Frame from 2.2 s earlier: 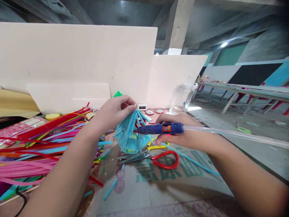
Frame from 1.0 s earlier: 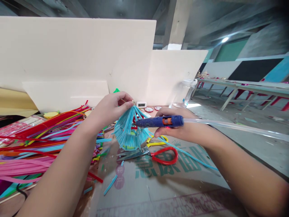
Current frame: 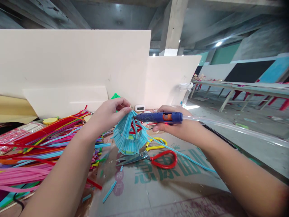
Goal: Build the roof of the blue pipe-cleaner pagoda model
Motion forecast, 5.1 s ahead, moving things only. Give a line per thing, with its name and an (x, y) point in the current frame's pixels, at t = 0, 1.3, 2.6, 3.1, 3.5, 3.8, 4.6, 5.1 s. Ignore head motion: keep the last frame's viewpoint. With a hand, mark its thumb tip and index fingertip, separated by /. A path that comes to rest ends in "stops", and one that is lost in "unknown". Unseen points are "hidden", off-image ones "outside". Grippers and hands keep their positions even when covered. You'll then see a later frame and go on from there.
dark blue hot glue gun: (160, 118) (160, 117) (160, 119) (159, 122) (156, 130) (156, 134) (163, 114) (155, 125)
right hand: (152, 129)/(155, 119) (153, 128)/(152, 116) (152, 130)/(152, 116) (150, 134)/(150, 120) (150, 143)/(149, 127) (151, 149)/(150, 132) (163, 123)/(157, 121) (150, 136)/(149, 123)

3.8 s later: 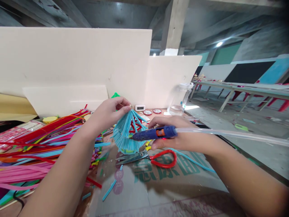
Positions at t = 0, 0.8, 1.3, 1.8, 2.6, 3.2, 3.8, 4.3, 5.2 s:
blue pipe-cleaner pagoda model: (130, 133) (125, 134) (126, 133) (126, 133) (126, 133) (126, 132) (124, 131) (125, 132) (127, 131)
dark blue hot glue gun: (156, 133) (163, 114) (155, 124) (154, 125) (168, 107) (148, 113) (151, 121) (149, 116) (149, 113)
long light blue pipe cleaner: (182, 154) (182, 154) (182, 154) (182, 154) (182, 154) (182, 154) (168, 148) stops
left hand: (132, 107)/(130, 109) (127, 107)/(126, 110) (128, 107)/(128, 110) (128, 107)/(128, 110) (127, 106)/(126, 109) (127, 105)/(126, 109) (125, 104)/(124, 108) (127, 105)/(125, 108) (128, 105)/(125, 108)
right hand: (151, 148)/(150, 131) (163, 123)/(157, 121) (150, 135)/(149, 123) (149, 136)/(149, 123) (162, 114)/(161, 113) (148, 114)/(149, 113) (156, 137)/(156, 134) (156, 120)/(158, 114) (152, 118)/(153, 115)

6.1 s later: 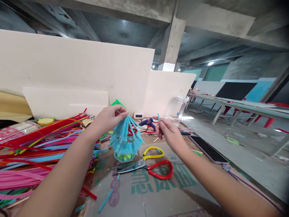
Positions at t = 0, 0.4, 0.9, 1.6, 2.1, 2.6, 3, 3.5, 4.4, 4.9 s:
blue pipe-cleaner pagoda model: (126, 139) (131, 137) (137, 130) (138, 131) (139, 132) (138, 133) (130, 128) (129, 126) (130, 129) (131, 130)
long light blue pipe cleaner: (159, 119) (141, 125) (179, 164) (177, 167) (175, 168) (178, 170) (156, 157) (149, 157) (149, 158) (153, 161)
left hand: (130, 113)/(127, 116) (130, 111)/(129, 113) (133, 107)/(131, 107) (136, 110)/(134, 109) (136, 110)/(135, 110) (137, 111)/(136, 110) (127, 104)/(126, 104) (125, 103)/(124, 103) (127, 106)/(126, 106) (129, 107)/(128, 107)
right hand: (158, 121)/(151, 120) (141, 127)/(143, 132) (145, 128)/(147, 131) (145, 129)/(146, 132) (146, 128)/(146, 131) (144, 128)/(145, 128) (139, 131)/(142, 131) (135, 137)/(138, 138) (135, 139)/(137, 140) (133, 142)/(137, 143)

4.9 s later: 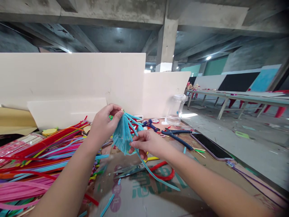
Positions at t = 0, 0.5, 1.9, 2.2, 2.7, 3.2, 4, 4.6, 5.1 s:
blue pipe-cleaner pagoda model: (126, 133) (127, 134) (131, 137) (133, 136) (132, 139) (132, 139) (124, 134) (126, 136) (126, 138)
long light blue pipe cleaner: (144, 163) (147, 165) (148, 165) (153, 161) (152, 162) (151, 165) (141, 169) (141, 173) (141, 175)
left hand: (122, 111)/(122, 111) (124, 114)/(124, 113) (131, 117)/(131, 117) (132, 118)/(132, 117) (129, 116)/(129, 116) (129, 116)/(129, 116) (120, 110)/(121, 110) (123, 113)/(124, 112) (125, 117)/(126, 117)
right hand: (129, 145)/(134, 146) (131, 147)/(134, 148) (135, 133)/(136, 136) (139, 131)/(138, 134) (138, 132)/(134, 130) (139, 132)/(135, 127) (129, 139)/(135, 146) (128, 144)/(129, 150) (134, 143)/(138, 151)

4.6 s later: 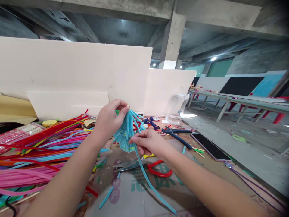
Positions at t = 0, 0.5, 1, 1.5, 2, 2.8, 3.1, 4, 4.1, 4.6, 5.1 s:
blue pipe-cleaner pagoda model: (128, 131) (128, 133) (131, 136) (135, 138) (136, 139) (135, 139) (135, 139) (133, 136) stops
long light blue pipe cleaner: (142, 168) (142, 169) (132, 174) (129, 174) (129, 176) (130, 175) (130, 176) (134, 177) (133, 175) (132, 169) (132, 172)
left hand: (127, 108)/(127, 107) (128, 112)/(129, 112) (130, 112)/(129, 114) (134, 127)/(136, 114) (137, 126)/(138, 119) (132, 115)/(134, 116) (137, 126)/(135, 119) (129, 115)/(129, 119) (128, 115)/(127, 119) (128, 113)/(127, 110) (134, 119)/(131, 115)
right hand: (130, 139)/(130, 145) (136, 139)/(139, 147) (140, 126)/(140, 123) (142, 124)/(141, 120) (143, 126)/(139, 122) (142, 127)/(137, 122) (143, 126)/(139, 119) (158, 135)/(157, 138) (156, 137)/(157, 139) (154, 140)/(152, 142) (154, 140)/(152, 142)

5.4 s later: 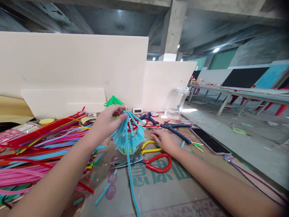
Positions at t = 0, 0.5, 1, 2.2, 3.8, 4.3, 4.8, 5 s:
blue pipe-cleaner pagoda model: (129, 133) (128, 132) (128, 132) (123, 133) (124, 133) (124, 134) (123, 131) (123, 131)
long light blue pipe cleaner: (130, 168) (130, 167) (130, 167) (136, 172) (134, 171) (134, 172) (129, 173) (129, 172)
left hand: (128, 113)/(126, 109) (116, 107)/(115, 111) (122, 109)/(121, 108) (128, 116)/(127, 110) (128, 125)/(127, 111) (128, 125)/(127, 110) (124, 116)/(123, 108) (126, 120)/(124, 108)
right hand: (152, 135)/(151, 137) (157, 129)/(155, 129) (156, 130)/(153, 131) (129, 136)/(128, 144) (126, 136)/(127, 144) (140, 142)/(139, 145) (154, 162)/(141, 154) (152, 163)/(141, 156)

